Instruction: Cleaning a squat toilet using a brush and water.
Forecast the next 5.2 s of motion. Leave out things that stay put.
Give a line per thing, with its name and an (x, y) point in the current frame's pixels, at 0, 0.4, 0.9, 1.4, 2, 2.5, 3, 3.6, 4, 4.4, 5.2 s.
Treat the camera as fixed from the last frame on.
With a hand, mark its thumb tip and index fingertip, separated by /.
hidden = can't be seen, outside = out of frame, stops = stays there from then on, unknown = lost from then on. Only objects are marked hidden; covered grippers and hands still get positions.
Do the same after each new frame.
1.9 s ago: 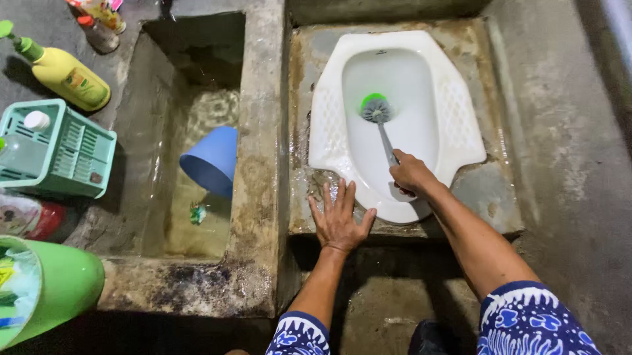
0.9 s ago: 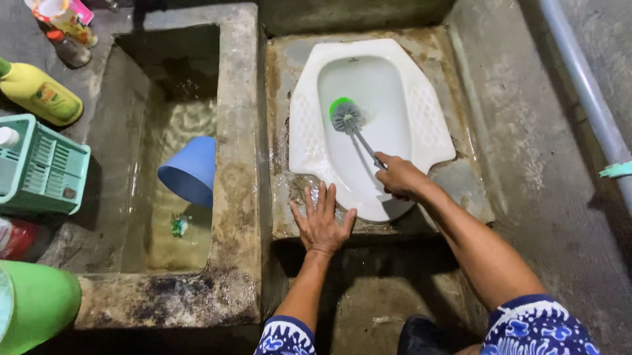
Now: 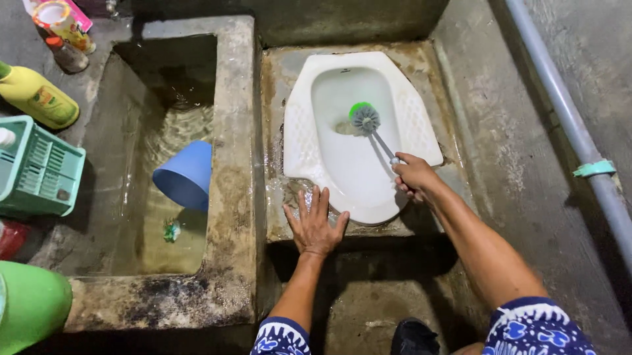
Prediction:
toilet brush with green and grey bristles: (381, 144) (364, 138) (369, 144) (358, 146) (350, 144) (355, 146) (365, 141) (369, 137) (380, 175) (383, 174) (358, 139)
left hand: (346, 213)/(325, 189) (350, 213)/(328, 186) (347, 213)/(325, 188) (346, 212)/(325, 187) (346, 215)/(324, 189) (348, 213)/(326, 187) (349, 211)/(327, 186) (348, 211)/(326, 185) (350, 207)/(329, 182) (329, 201)/(315, 173) (284, 189)/(260, 150)
right hand: (393, 168)/(394, 154) (379, 162)/(379, 147) (389, 176)/(384, 159) (375, 177)/(371, 160) (363, 176)/(360, 161) (376, 181)/(371, 159) (381, 172)/(379, 159) (389, 167)/(384, 151) (409, 216)/(401, 190) (403, 217)/(400, 192) (364, 171)/(363, 150)

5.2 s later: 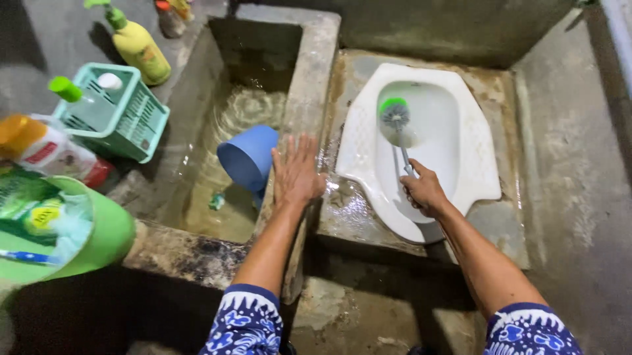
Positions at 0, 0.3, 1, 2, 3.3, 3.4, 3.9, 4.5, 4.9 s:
toilet brush with green and grey bristles: (403, 148) (406, 170) (385, 129) (383, 112) (386, 156) (388, 168) (386, 117) (383, 161) (379, 121)
left hand: (324, 177)/(312, 136) (329, 176)/(314, 133) (330, 173)/(313, 132) (330, 174)/(314, 128) (332, 172)/(315, 132) (333, 174)/(316, 133) (327, 173)/(314, 132) (322, 160)/(315, 133) (314, 158)/(312, 136)
right hand: (402, 180)/(404, 160) (421, 217)/(424, 191) (399, 179)/(403, 155) (392, 160)/(396, 135) (416, 205)/(411, 184) (421, 222)/(415, 196) (400, 160)/(399, 142) (412, 214)/(408, 190) (394, 163)/(393, 144)

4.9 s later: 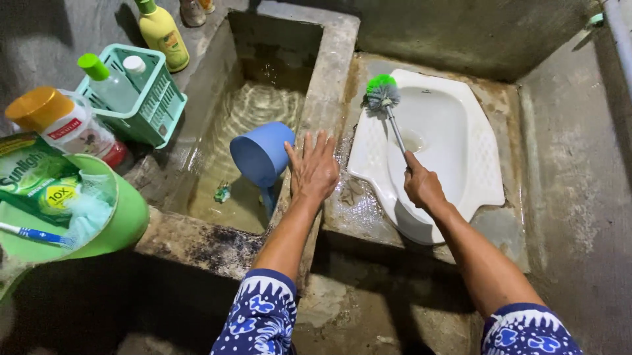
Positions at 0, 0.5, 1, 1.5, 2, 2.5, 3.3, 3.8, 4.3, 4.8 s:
toilet brush with green and grey bristles: (395, 128) (380, 164) (372, 115) (374, 159) (392, 101) (380, 156) (381, 121) (371, 138) (370, 121) (374, 185)
right hand: (407, 170)/(407, 152) (405, 214)/(402, 190) (381, 154)/(381, 133) (396, 211)/(393, 184) (396, 137)/(399, 120) (399, 206)/(397, 181) (395, 161)/(393, 140) (385, 182)/(384, 158) (380, 163)/(381, 143) (388, 244)/(395, 213)

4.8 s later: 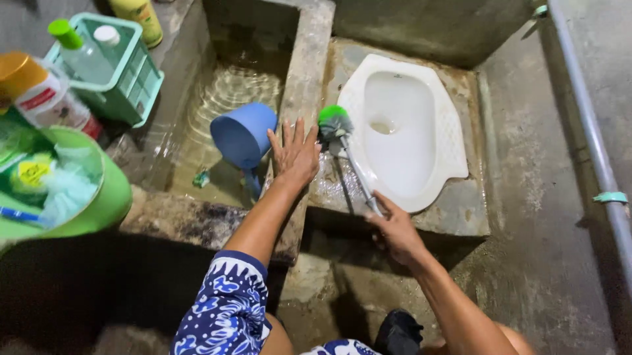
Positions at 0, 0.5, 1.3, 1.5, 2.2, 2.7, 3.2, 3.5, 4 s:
toilet brush with green and grey bristles: (353, 161) (342, 126) (342, 136) (340, 122) (339, 141) (339, 145) (339, 138) (341, 140) (344, 174)
right hand: (368, 215)/(373, 187) (351, 168)/(357, 147) (351, 187)/(355, 161) (347, 172)/(351, 148) (354, 200)/(356, 171) (353, 204)/(356, 173) (350, 193)/(354, 164) (356, 194)/(360, 163) (362, 238)/(365, 207)

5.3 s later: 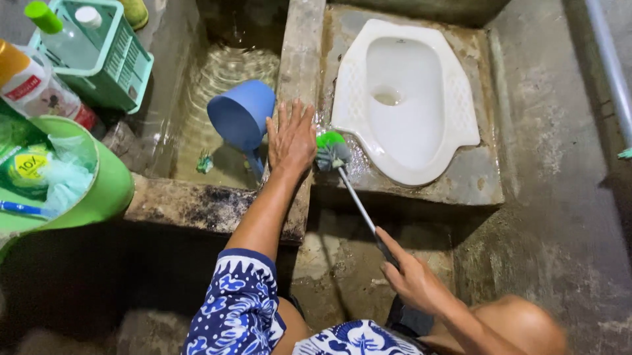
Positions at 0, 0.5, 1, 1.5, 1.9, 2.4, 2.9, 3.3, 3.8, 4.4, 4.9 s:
toilet brush with green and grey bristles: (352, 191) (349, 159) (350, 186) (367, 198) (359, 174) (360, 168) (390, 204) (374, 185) (358, 166) (378, 187) (392, 209)
right hand: (388, 268)/(383, 228) (372, 226)/(372, 193) (381, 260)/(378, 223) (402, 271)/(399, 235) (388, 242)/(389, 209) (390, 235)/(391, 204) (426, 281)/(429, 248) (405, 254)/(405, 223) (392, 235)/(393, 205) (406, 254)/(410, 224) (426, 288)/(429, 255)

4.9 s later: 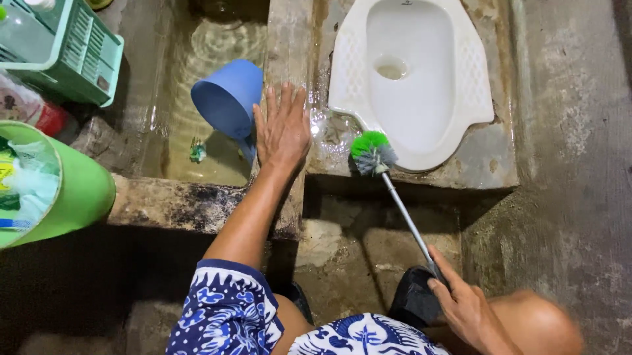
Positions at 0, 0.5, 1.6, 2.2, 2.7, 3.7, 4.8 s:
toilet brush with green and grey bristles: (397, 197) (390, 184) (365, 157) (349, 145) (345, 146) (342, 131) (338, 93)
right hand: (432, 281)/(436, 246) (428, 261)/(428, 228) (399, 223)/(398, 194) (382, 213)/(381, 182) (376, 214)/(377, 183) (366, 198)/(369, 169) (356, 155)/(358, 127)

